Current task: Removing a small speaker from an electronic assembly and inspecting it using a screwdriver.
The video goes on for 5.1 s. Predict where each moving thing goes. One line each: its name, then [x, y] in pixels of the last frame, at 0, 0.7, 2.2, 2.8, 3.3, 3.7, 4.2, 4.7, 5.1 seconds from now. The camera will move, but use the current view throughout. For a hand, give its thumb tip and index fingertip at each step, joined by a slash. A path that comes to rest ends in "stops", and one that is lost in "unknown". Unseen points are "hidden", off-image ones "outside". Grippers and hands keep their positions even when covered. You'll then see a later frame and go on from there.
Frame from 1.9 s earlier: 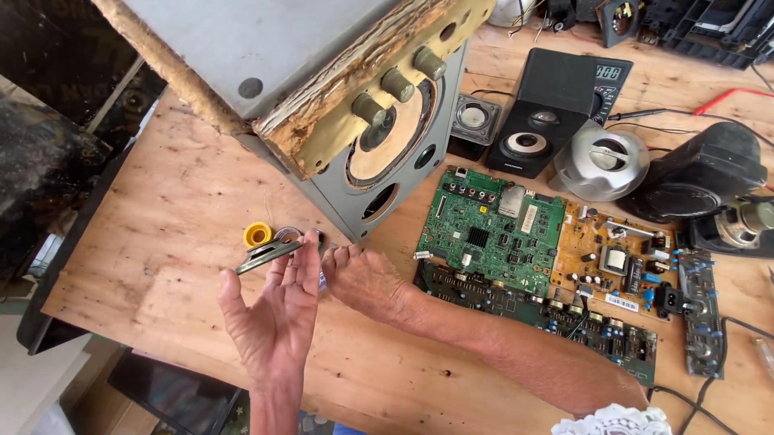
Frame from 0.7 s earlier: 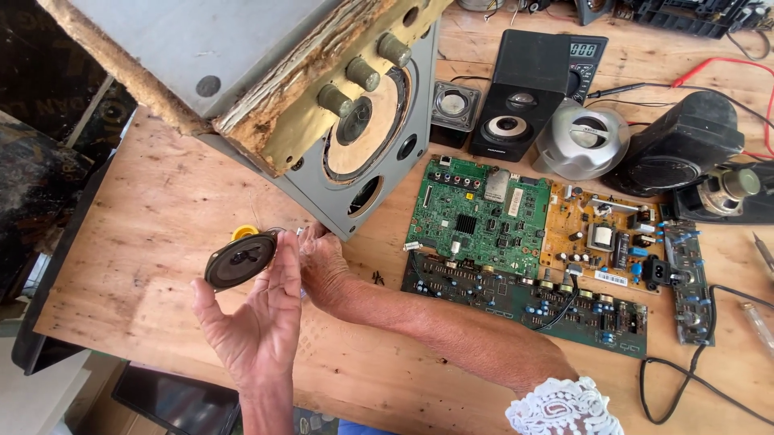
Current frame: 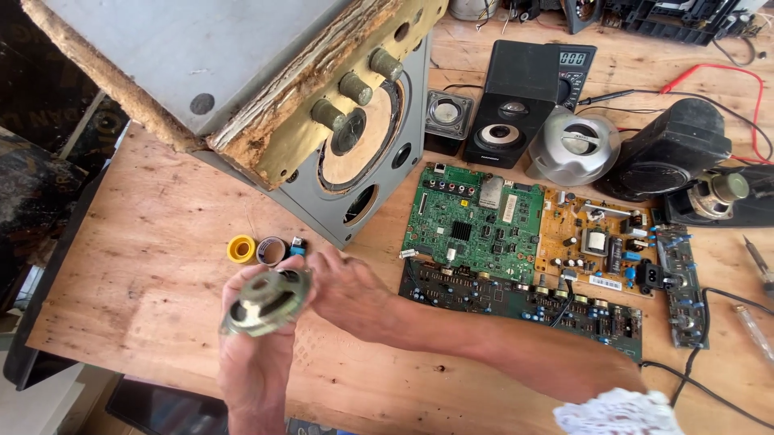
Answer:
small round speaker with brass-colored frame: [265, 301] [372, 305] [453, 304] [464, 305] [464, 312] [465, 313] [465, 313] [470, 312] [467, 305]
left hand: [247, 327]/[264, 272] [336, 299]/[399, 254] [498, 321]/[449, 292] [504, 326]/[457, 292] [502, 332]/[461, 300] [501, 336]/[461, 300] [498, 338]/[462, 302] [501, 338]/[467, 300] [497, 325]/[461, 296]
right hand: [331, 278]/[299, 268] [412, 319]/[407, 307] [446, 297]/[430, 283] [450, 283]/[443, 289] [453, 289]/[445, 292] [458, 286]/[465, 295] [457, 284]/[465, 298] [443, 292]/[431, 291] [451, 279]/[430, 276]

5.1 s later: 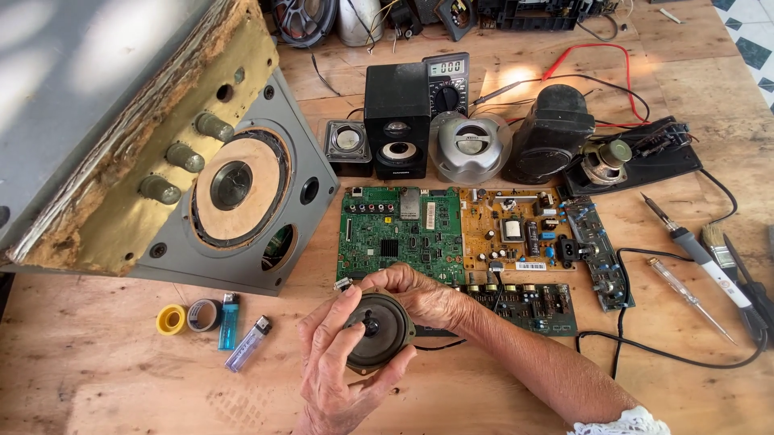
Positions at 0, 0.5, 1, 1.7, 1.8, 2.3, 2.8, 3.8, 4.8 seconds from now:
left hand: [413, 342]/[362, 325] [414, 338]/[357, 331] [406, 325]/[355, 317] [408, 341]/[357, 318] [408, 344]/[358, 320] [411, 349]/[355, 339] [408, 352]/[351, 341] [408, 332]/[361, 333] [414, 339]/[362, 333]
right hand: [370, 303]/[352, 304] [366, 316]/[377, 319] [366, 311]/[356, 310] [370, 292]/[363, 310] [372, 292]/[364, 310] [365, 307]/[345, 311] [363, 330]/[353, 327] [367, 318]/[358, 315] [368, 311]/[350, 309]

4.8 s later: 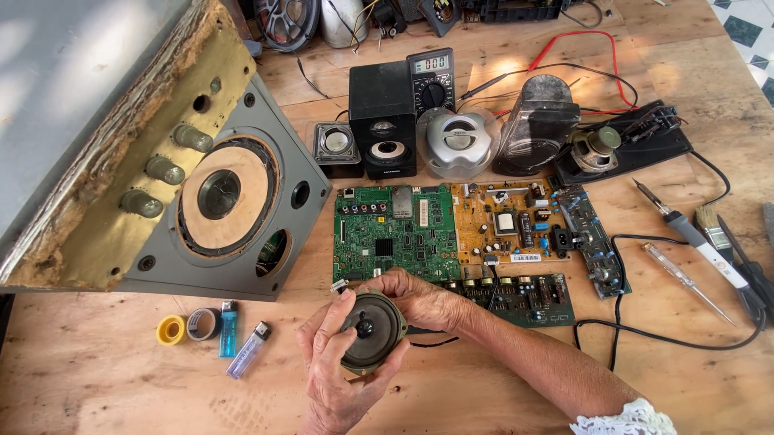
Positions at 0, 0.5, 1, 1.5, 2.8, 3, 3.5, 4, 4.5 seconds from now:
small round speaker with brass-colored frame: [369, 331] [375, 335] [386, 341] [391, 341] [380, 335] [381, 335] [375, 333] [352, 319] [358, 287]
small gray rod-shaped tool: hidden hidden hidden hidden hidden hidden hidden [373, 281] [424, 252]
left hand: [407, 337]/[354, 334] [412, 347]/[355, 335] [423, 356]/[367, 344] [429, 359]/[375, 346] [416, 346]/[367, 340] [418, 346]/[368, 340] [410, 343]/[354, 337] [392, 328]/[327, 322] [395, 297]/[333, 294]
right hand: [361, 311]/[343, 310] [372, 296]/[354, 312] [379, 306]/[360, 315] [388, 304]/[371, 322] [378, 318]/[363, 319] [378, 316]/[362, 319] [372, 320]/[359, 319] [380, 271]/[372, 279] [438, 250]/[425, 252]

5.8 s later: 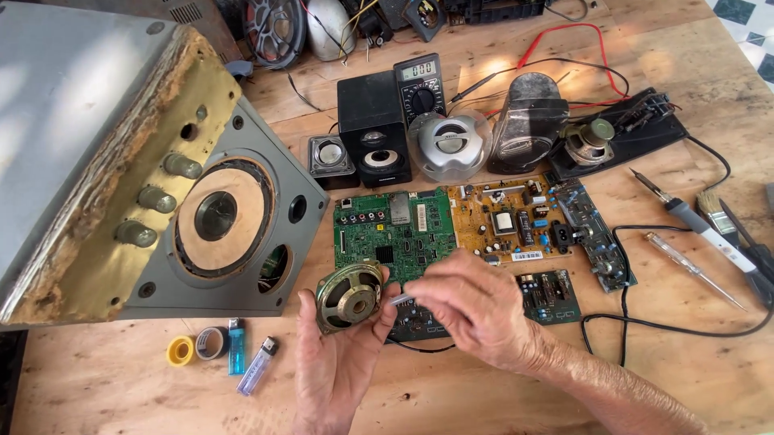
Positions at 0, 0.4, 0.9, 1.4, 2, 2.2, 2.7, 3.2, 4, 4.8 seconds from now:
small round speaker with brass-colored frame: [351, 297] [359, 303] [356, 310] [350, 312] [350, 241] [356, 224] [374, 191] [384, 195] stops
small gray rod-shaped tool: [400, 298] hidden hidden hidden hidden [364, 239] [383, 203] [389, 206] [388, 217] [393, 206]
left hand: [303, 292]/[364, 271] [310, 302]/[376, 281] [315, 314]/[365, 290] [309, 321]/[358, 292] [294, 242]/[365, 217] [299, 225]/[373, 199] [320, 184]/[383, 166] [330, 188]/[396, 171] [327, 195]/[412, 185] [330, 192]/[409, 176]
right hand: [415, 296]/[410, 285] [390, 315]/[377, 306] [379, 314]/[369, 311] [374, 317]/[364, 316] [360, 271]/[358, 257] [364, 253]/[370, 239] [385, 212]/[395, 206] [390, 213]/[401, 204] [388, 223]/[398, 219] [395, 217]/[402, 209]

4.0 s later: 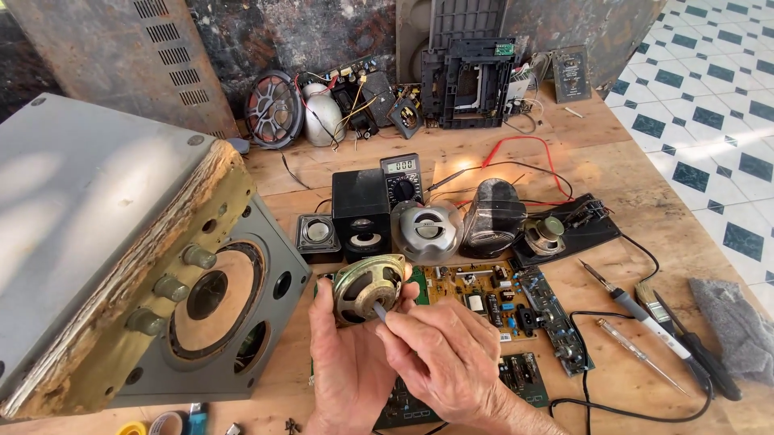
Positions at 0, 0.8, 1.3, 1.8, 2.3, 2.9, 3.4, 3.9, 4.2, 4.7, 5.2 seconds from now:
small round speaker with brass-colored frame: [369, 289] [371, 286] [370, 274] [369, 272] [369, 272] [383, 259] [365, 280] [376, 296] stops
small gray rod-shaped tool: [381, 312] [386, 302] [383, 286] [379, 281] [378, 280] [394, 263] [375, 283] hidden hidden hidden hidden
left hand: [322, 283]/[397, 275] [325, 281]/[394, 268] [327, 266]/[381, 255] [327, 264]/[379, 253] [326, 265]/[376, 252] [340, 241]/[380, 216] [330, 262]/[366, 240] [348, 269]/[383, 262] [345, 273]/[385, 267] [344, 273]/[380, 272] [349, 276]/[376, 280]
right hand: [381, 317]/[390, 314] [386, 311]/[394, 305] [386, 294]/[391, 291] [381, 288]/[388, 284] [380, 289]/[384, 286] [399, 264]/[393, 259] [377, 276]/[374, 275] [380, 285]/[388, 290] [386, 288]/[386, 296] [380, 291]/[389, 297] [379, 293]/[386, 295]

